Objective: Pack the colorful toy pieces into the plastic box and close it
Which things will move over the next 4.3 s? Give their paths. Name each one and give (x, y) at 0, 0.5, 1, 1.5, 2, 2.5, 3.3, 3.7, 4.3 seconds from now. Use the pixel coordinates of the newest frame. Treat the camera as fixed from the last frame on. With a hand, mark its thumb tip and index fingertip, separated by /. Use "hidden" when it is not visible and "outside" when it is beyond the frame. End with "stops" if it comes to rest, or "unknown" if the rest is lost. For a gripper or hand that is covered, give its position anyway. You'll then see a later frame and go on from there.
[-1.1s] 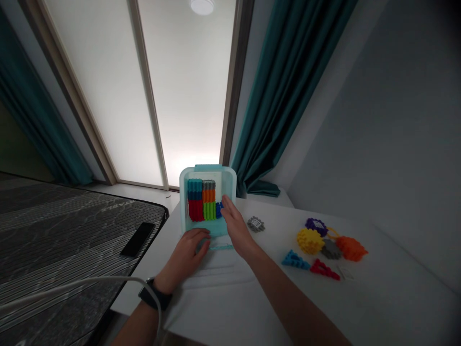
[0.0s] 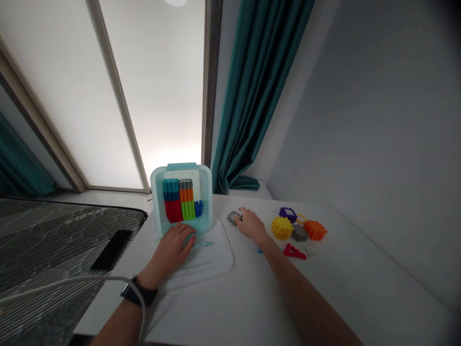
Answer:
light blue plastic box: (182, 202) (183, 201) (184, 202) (186, 192) (187, 192) (186, 198) (180, 202) stops
left hand: (195, 237)/(198, 236) (193, 238)/(196, 236) (191, 239)/(196, 236) (181, 226)/(188, 221) (184, 215)/(190, 209) (168, 208)/(178, 203) (192, 213)/(199, 210) (197, 211)/(201, 209) (201, 210)/(206, 209)
right hand: (237, 216)/(238, 211) (233, 217)/(234, 209) (206, 209)/(206, 199) (205, 197)/(202, 196) (204, 191)/(199, 192) (200, 187)/(197, 189) (207, 187)/(203, 180) (223, 193)/(222, 190) (231, 223)/(234, 219)

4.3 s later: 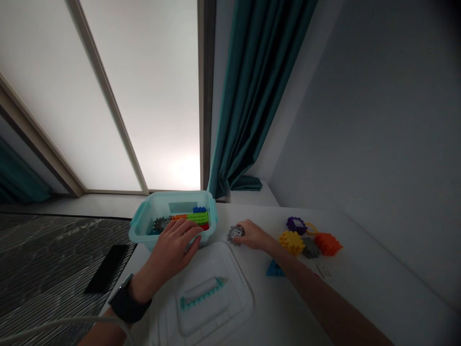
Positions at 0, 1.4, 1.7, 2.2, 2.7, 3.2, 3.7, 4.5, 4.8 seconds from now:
gray square toy piece: (236, 234) (176, 201) (187, 202) (188, 206) (185, 207) (185, 208) (186, 207) hidden hidden
left hand: (199, 237)/(204, 233) (174, 204)/(174, 201) (183, 205)/(183, 202) (184, 211)/(184, 210) (178, 211)/(180, 213) (180, 211)/(183, 216) (181, 209)/(182, 210) (271, 238)/(274, 226) (298, 253)/(297, 225)
right hand: (234, 239)/(237, 234) (203, 212)/(198, 209) (207, 223)/(200, 220) (208, 226)/(200, 223) (207, 226)/(199, 223) (207, 226)/(200, 224) (210, 228)/(204, 225) (298, 254)/(288, 247) (336, 266)/(327, 257)

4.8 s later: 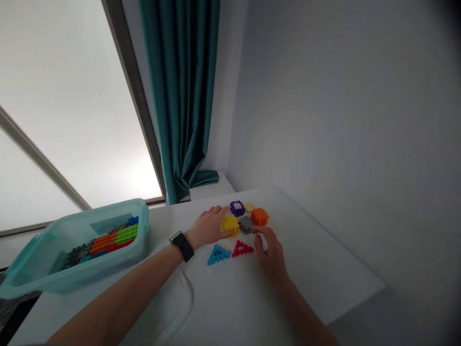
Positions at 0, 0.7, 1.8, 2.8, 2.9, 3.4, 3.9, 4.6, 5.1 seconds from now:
stack of yellow gear pieces: (230, 224) (232, 225) (165, 228) (85, 229) (86, 231) (88, 235) (94, 232) (93, 235) hidden
left hand: (231, 234)/(230, 209) (235, 233)/(235, 213) (158, 252)/(158, 220) (12, 278)/(36, 246) (13, 277)/(38, 246) (16, 277)/(42, 248) (18, 276)/(46, 249) (18, 276)/(47, 251) (14, 276)/(46, 252)
right hand: (257, 236)/(251, 230) (260, 239)/(253, 232) (165, 228)/(166, 215) (89, 230)/(77, 231) (89, 231)/(79, 233) (90, 231)/(81, 233) (99, 229)/(81, 233) (96, 231)/(77, 241) unknown

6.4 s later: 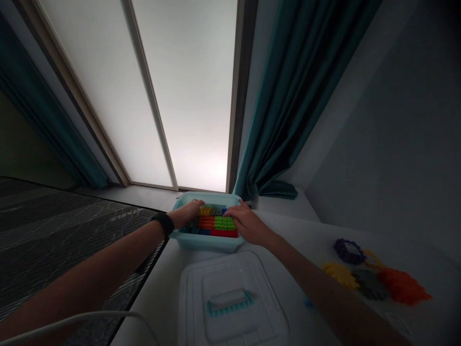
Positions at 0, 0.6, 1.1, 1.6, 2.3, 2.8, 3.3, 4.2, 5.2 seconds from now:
stack of yellow gear pieces: (340, 275) (340, 275) (350, 280) (357, 283) (349, 282) (346, 281) (292, 274) (194, 204) (184, 209)
left hand: (206, 204)/(206, 208) (209, 201)/(214, 204) (289, 244)/(290, 242) (337, 288)/(333, 271) (333, 290)/(331, 279) (327, 290)/(320, 280) (282, 275)/(280, 268) (170, 223)/(171, 212) (170, 227)/(175, 216)
right hand: (234, 219)/(222, 220) (250, 218)/(236, 215) (326, 255)/(305, 245) (397, 309)/(373, 290) (406, 318)/(384, 299) (362, 296)/(347, 277) (292, 276)/(285, 255) (203, 206)/(199, 199) (194, 209)/(189, 208)

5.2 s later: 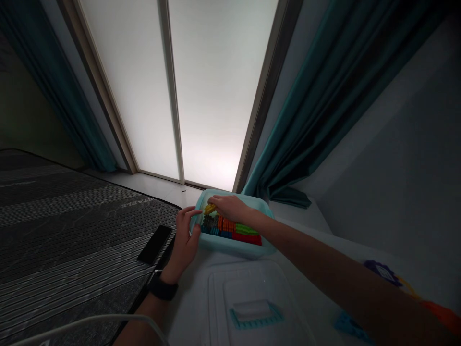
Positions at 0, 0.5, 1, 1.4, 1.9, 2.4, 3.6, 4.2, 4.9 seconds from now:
stack of yellow gear pieces: (210, 208) (209, 210) (210, 209) (209, 211) (212, 211) (209, 211) (227, 214) (232, 209) (234, 207)
left hand: (196, 225)/(201, 214) (196, 225)/(202, 214) (196, 225)/(202, 215) (196, 224)/(201, 214) (196, 225)/(201, 215) (196, 224)/(202, 214) (195, 233)/(200, 222) stops
right hand: (217, 208)/(211, 206) (218, 209)/(213, 206) (216, 207)/(208, 205) (215, 209)/(212, 209) (217, 206)/(212, 205) (214, 209)/(209, 206) (234, 219)/(229, 213) (239, 216)/(236, 210) (237, 213)/(234, 206)

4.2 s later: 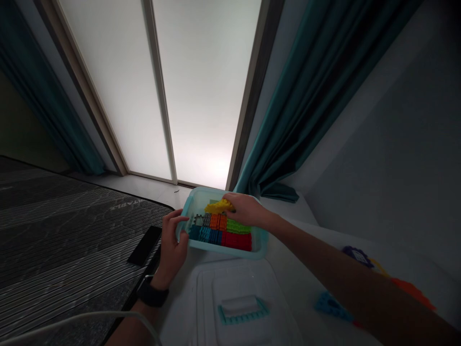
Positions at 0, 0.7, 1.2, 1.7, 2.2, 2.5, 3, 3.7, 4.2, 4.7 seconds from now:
stack of yellow gear pieces: (220, 206) (222, 203) (225, 205) (208, 209) (182, 212) (184, 215) (185, 213) (185, 213) (188, 211) (245, 216)
single yellow gear piece: hidden hidden (209, 223) (209, 223) (208, 217) (206, 211) (205, 208) (211, 209) (217, 210) hidden
left hand: (183, 232)/(188, 222) (184, 229)/(190, 221) (193, 219)/(195, 210) (204, 216)/(203, 214) (181, 219)/(178, 215) (183, 220)/(180, 216) (184, 220)/(181, 217) (184, 220)/(181, 218) (187, 218)/(185, 213) (240, 223)/(244, 216)
right hand: (227, 212)/(224, 206) (225, 209)/(222, 202) (224, 213)/(222, 206) (208, 220)/(204, 202) (215, 228)/(212, 221) (214, 209)/(215, 211) (208, 207)/(211, 208) unknown

